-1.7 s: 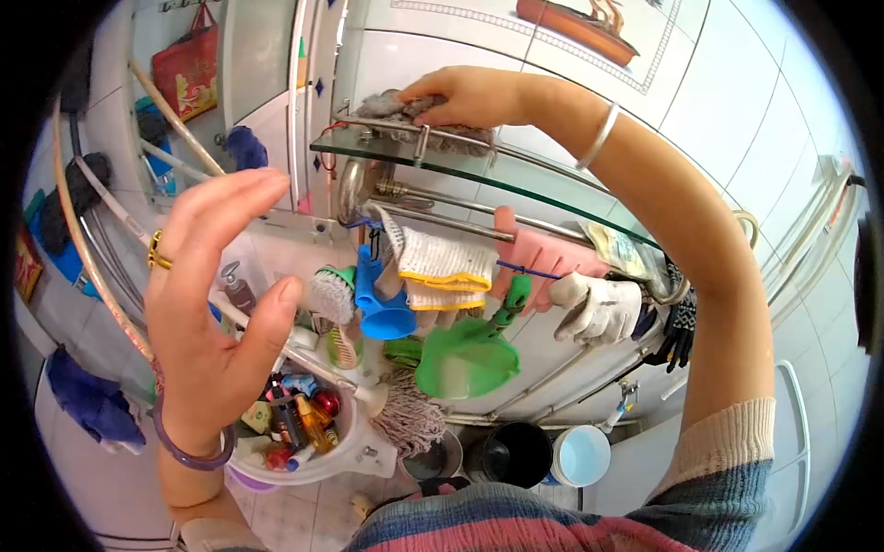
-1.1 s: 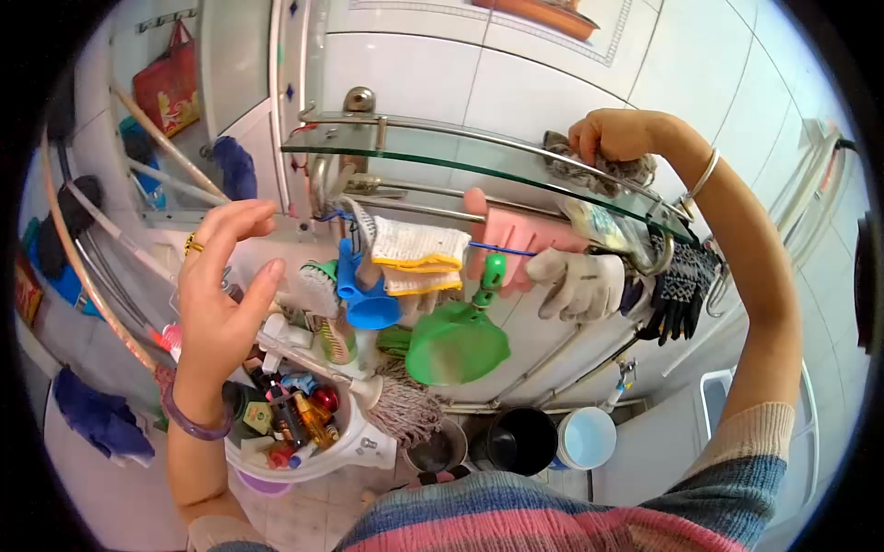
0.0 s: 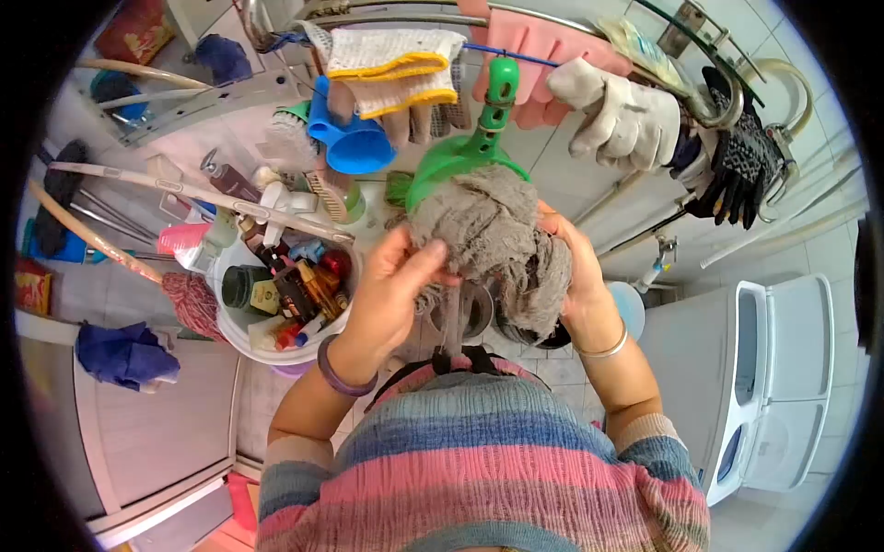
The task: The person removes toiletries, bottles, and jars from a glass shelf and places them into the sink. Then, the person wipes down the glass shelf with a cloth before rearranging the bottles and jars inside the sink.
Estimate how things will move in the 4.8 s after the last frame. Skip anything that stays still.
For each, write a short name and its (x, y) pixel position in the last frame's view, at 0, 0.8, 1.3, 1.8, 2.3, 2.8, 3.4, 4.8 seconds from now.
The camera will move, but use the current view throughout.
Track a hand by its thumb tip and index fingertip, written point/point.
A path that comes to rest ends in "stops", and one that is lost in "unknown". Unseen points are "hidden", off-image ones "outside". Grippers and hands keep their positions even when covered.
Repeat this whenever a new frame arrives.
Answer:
gray cleaning cloth: (490, 237) (476, 357) (498, 369) (453, 401) (353, 446) (318, 434) (312, 435) (252, 420)
black pump bottle: (293, 291) (293, 291) (293, 291) (293, 291) (293, 291) (293, 291) (293, 291) (272, 301)
left hand: (435, 247)/(445, 221) (481, 347)/(480, 353) (469, 372)/(466, 363) (426, 404)/(418, 408) (335, 445)/(345, 436) (318, 440)/(325, 420) (297, 434)/(306, 420) (238, 420)/(246, 406)
right hand: (534, 222)/(497, 191) (488, 383)/(486, 356) (523, 380)/(521, 374) (474, 422)/(461, 404) (355, 461)/(355, 445) (317, 462)/(310, 440) (293, 391)/(281, 372) (246, 276)/(249, 264)

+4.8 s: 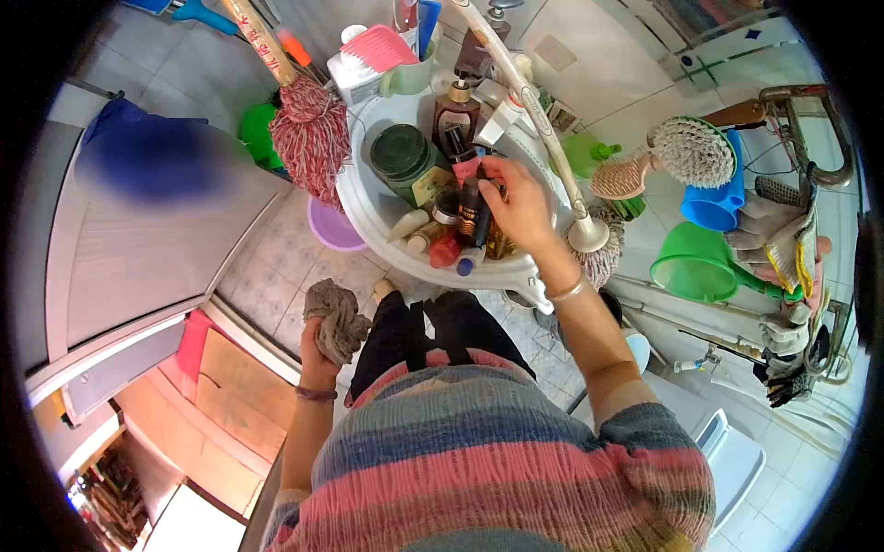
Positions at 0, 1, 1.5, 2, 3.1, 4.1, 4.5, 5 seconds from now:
gray cleaning cloth: (337, 319) (334, 325) (349, 319) (350, 315) (343, 312) (357, 284) (371, 271) (364, 284)
black pump bottle: (474, 210) (474, 205) (474, 205) (474, 205) (474, 205) (472, 206) (446, 198) (455, 214)
small blue and white box: hidden (495, 159) (495, 161) (532, 160) (556, 110) stops
left hand: (318, 312)/(332, 296) (315, 316)/(328, 298) (332, 309)/(342, 290) (334, 306)/(348, 286) (327, 303)/(339, 284) (343, 282)/(356, 261) (356, 270)/(365, 248) (350, 283)/(358, 260)
right hand: (491, 175)/(495, 161) (499, 171)/(508, 153) (492, 176)/(500, 157) (525, 175)/(542, 163) (520, 143)/(517, 139) (488, 152)/(483, 159) (444, 201)/(448, 179) (465, 179)/(477, 162)

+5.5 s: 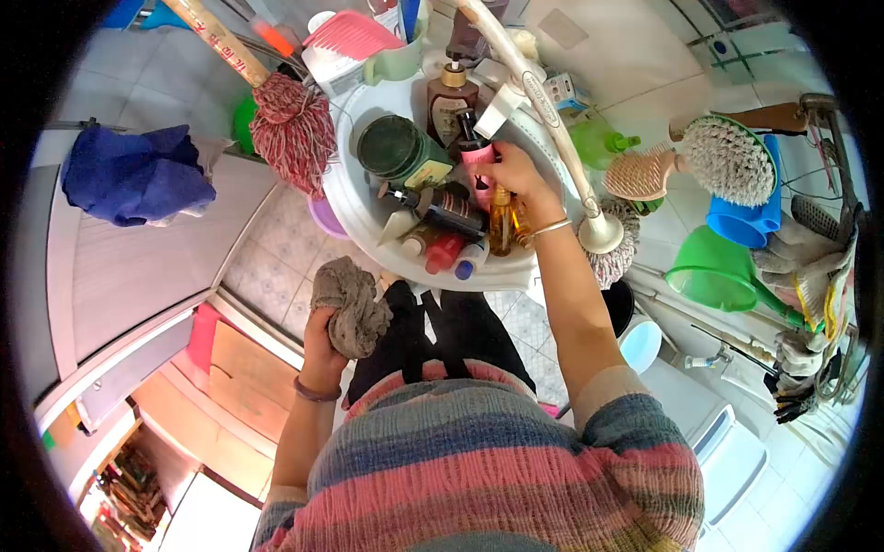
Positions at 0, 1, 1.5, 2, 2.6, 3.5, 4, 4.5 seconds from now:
gray cleaning cloth: (349, 304) (347, 293) (344, 299) (348, 306) (344, 303) (326, 299) (311, 302) (368, 209)
pink bottle with black cap: (478, 166) (471, 184) stops
shiny red round jar: (536, 184) (536, 184) (483, 146) (484, 145) (560, 191) (576, 191) stops
left hand: (336, 305)/(344, 279) (329, 293)/(339, 270) (326, 300)/(335, 276) (330, 305)/(340, 279) (322, 297)/(340, 276) (307, 295)/(326, 274) (291, 297)/(309, 274) (332, 208)/(350, 180)
right hand: (472, 169)/(482, 159) (493, 170)/(487, 160) (480, 158)/(498, 135) (474, 158)/(502, 131) (544, 185)/(581, 187) (526, 197)/(546, 196) (497, 122)/(479, 120) (491, 125)/(479, 123)

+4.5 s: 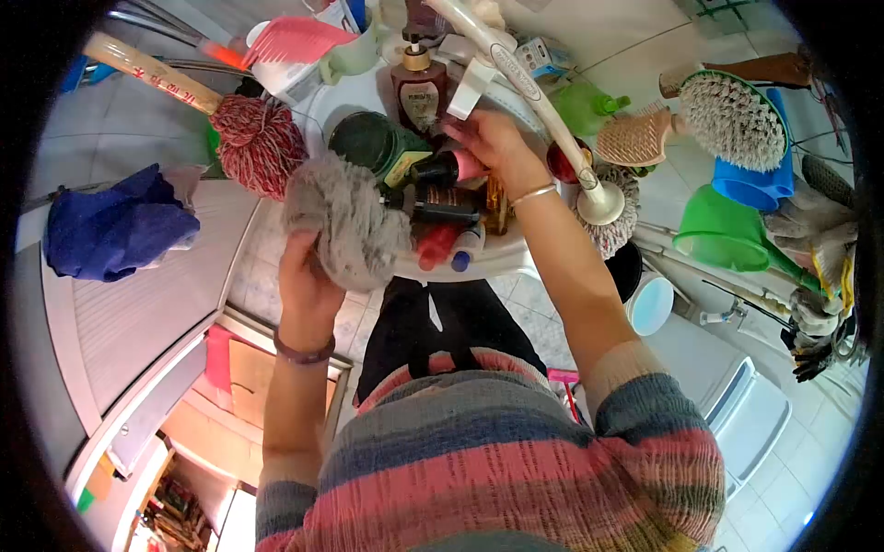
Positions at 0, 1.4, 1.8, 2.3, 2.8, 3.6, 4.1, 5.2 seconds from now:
gray cleaning cloth: (345, 221) (432, 144) (468, 138) (460, 150) (454, 154) (453, 153) (449, 150) (459, 145)
pink bottle with black cap: (459, 166) (493, 196) (496, 194) (496, 188) (487, 191) stops
large dark green jar: (376, 146) (376, 146) (376, 146) (376, 146) (387, 142) (360, 122) (376, 125) (373, 140)
left hand: (307, 228)/(322, 193) (408, 155)/(407, 131) (467, 150)/(461, 131) (481, 206)/(493, 184) (393, 164)/(365, 104) (375, 140)/(334, 85) (388, 149)/(368, 85) (442, 130)/(454, 125)
right hand: (466, 103)/(454, 103) (506, 184)/(491, 171) (484, 144)/(486, 120) (473, 128)/(477, 113) (456, 138)/(457, 121) (463, 142)/(463, 122) (453, 142)/(452, 121) (475, 114)/(469, 113)

